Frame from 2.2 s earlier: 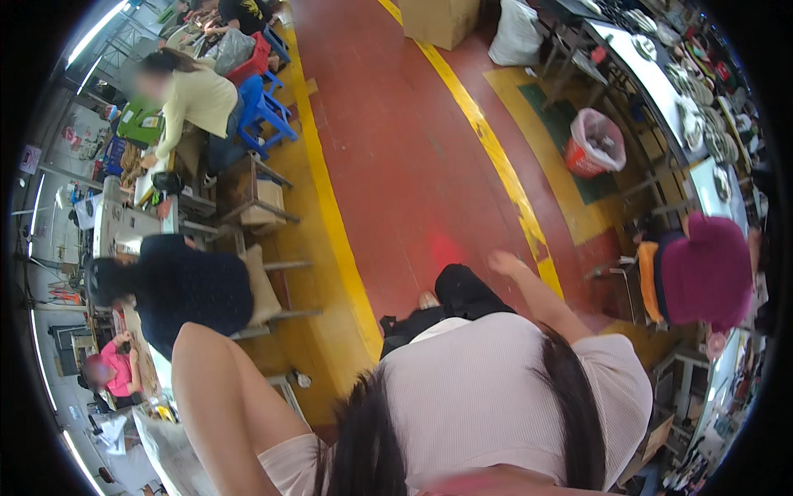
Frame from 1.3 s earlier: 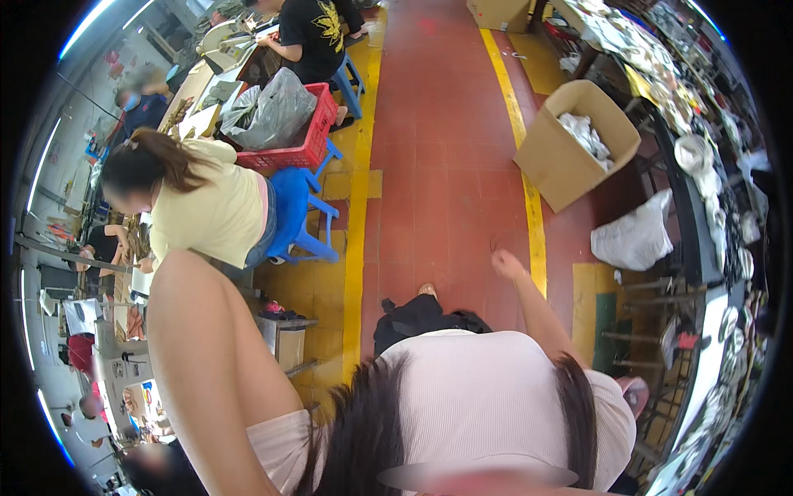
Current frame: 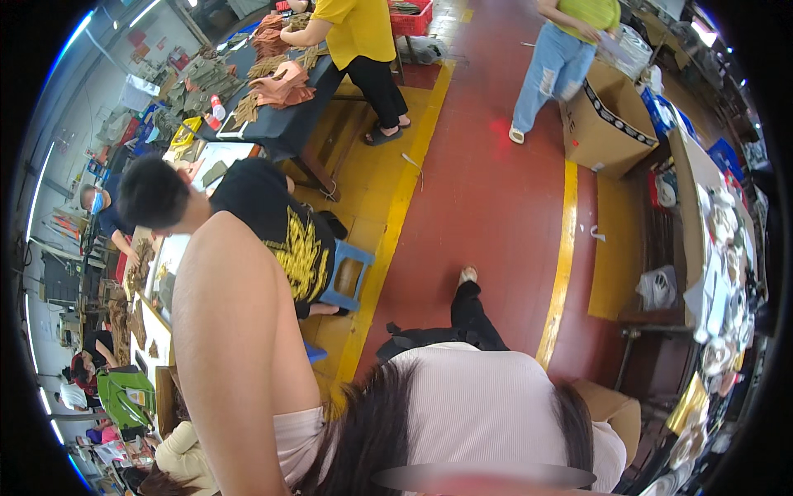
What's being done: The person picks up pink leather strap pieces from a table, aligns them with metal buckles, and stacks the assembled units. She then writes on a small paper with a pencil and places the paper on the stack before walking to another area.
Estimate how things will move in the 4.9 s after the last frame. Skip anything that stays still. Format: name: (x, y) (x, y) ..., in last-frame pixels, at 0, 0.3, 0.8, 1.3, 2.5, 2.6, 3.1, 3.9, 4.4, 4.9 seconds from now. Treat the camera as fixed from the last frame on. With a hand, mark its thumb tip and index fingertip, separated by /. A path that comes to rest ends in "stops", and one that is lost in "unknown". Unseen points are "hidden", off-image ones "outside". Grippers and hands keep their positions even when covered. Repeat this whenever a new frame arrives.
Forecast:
left hand: outside (419, 249)/(413, 222) outside outside outside outside outside outside outside outside
right hand: (524, 374)/(528, 370) (529, 264)/(532, 263) (490, 112)/(492, 114) (526, 115)/(528, 122) (506, 11)/(507, 13) outside/(492, 1) outside/(490, 2) outside outside outside

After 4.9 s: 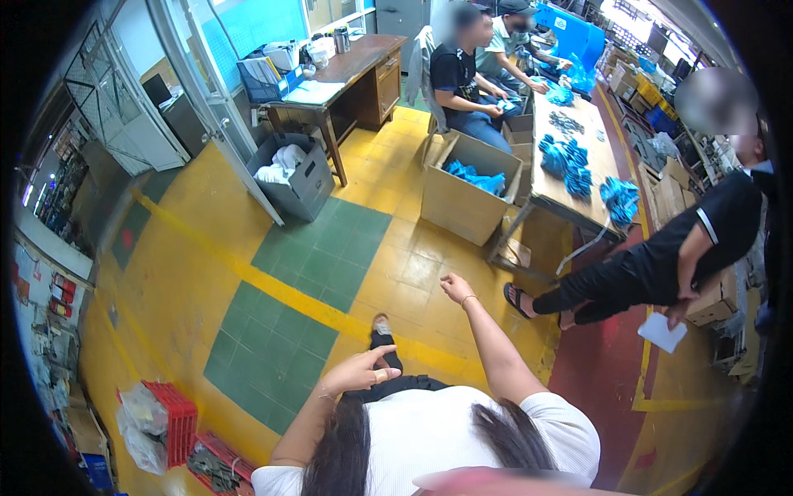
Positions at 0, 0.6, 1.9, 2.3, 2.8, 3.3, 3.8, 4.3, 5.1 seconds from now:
left hand: (399, 373)/(392, 349) (393, 153)/(395, 151) (361, 52)/(353, 58) (361, 49)/(353, 54) (364, 54)/(357, 61) (366, 53)/(357, 59) (365, 55)/(356, 59) (374, 69)/(362, 68) (376, 69)/(362, 69)
right hand: (441, 285)/(443, 282) (459, 266)/(464, 274) (368, 48)/(365, 50) (367, 46)/(364, 51) (367, 43)/(364, 48) (365, 42)/(362, 46) (364, 41)/(362, 47) (360, 44)/(359, 45) (350, 49)/(350, 47)

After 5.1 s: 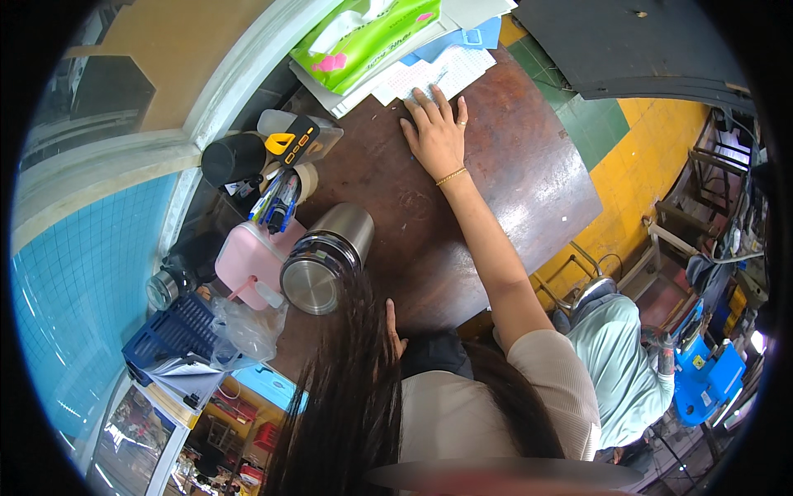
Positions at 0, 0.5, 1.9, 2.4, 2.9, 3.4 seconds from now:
small white paper sheet: (431, 74) (431, 74) (431, 74) (431, 74) (448, 70) (447, 70)
left hand: (408, 342)/(387, 301) (408, 341)/(387, 300) (343, 373)/(343, 357) (405, 86)/(436, 42) (391, 76)/(431, 43) (389, 70)/(438, 41)
right hand: (407, 121)/(410, 103) (404, 120)/(404, 95) (395, 118)/(405, 90) (392, 115)/(398, 90) (390, 116)/(397, 95) (393, 121)/(402, 102)

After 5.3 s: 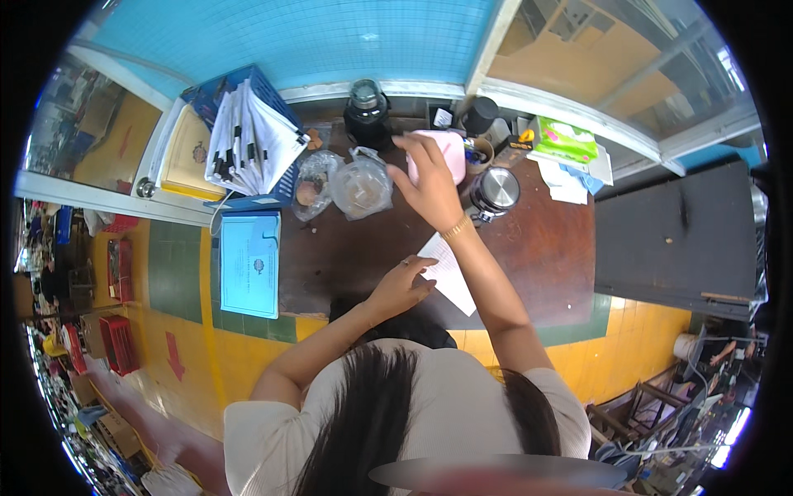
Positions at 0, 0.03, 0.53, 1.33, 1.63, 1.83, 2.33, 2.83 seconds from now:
black water bottle with clear cap: (367, 114) (367, 114) (365, 115) (329, 263) (320, 287) (312, 290) (336, 311) (331, 302)
small white paper sheet: (449, 274) (448, 272) (431, 297) stops
left hand: (434, 284)/(436, 262) (428, 283)/(429, 262) (352, 284)/(348, 269) (359, 285)/(294, 235) (352, 316)/(288, 255) (343, 320)/(285, 252) (353, 348)/(323, 274) (358, 335)/(330, 266)
right hand: (401, 169)/(411, 136) (382, 162)/(391, 127) (361, 105)/(375, 73) (305, 299)/(279, 238) (303, 323)/(260, 274) (291, 324)/(251, 275) (357, 350)/(273, 299) (331, 389)/(291, 349)

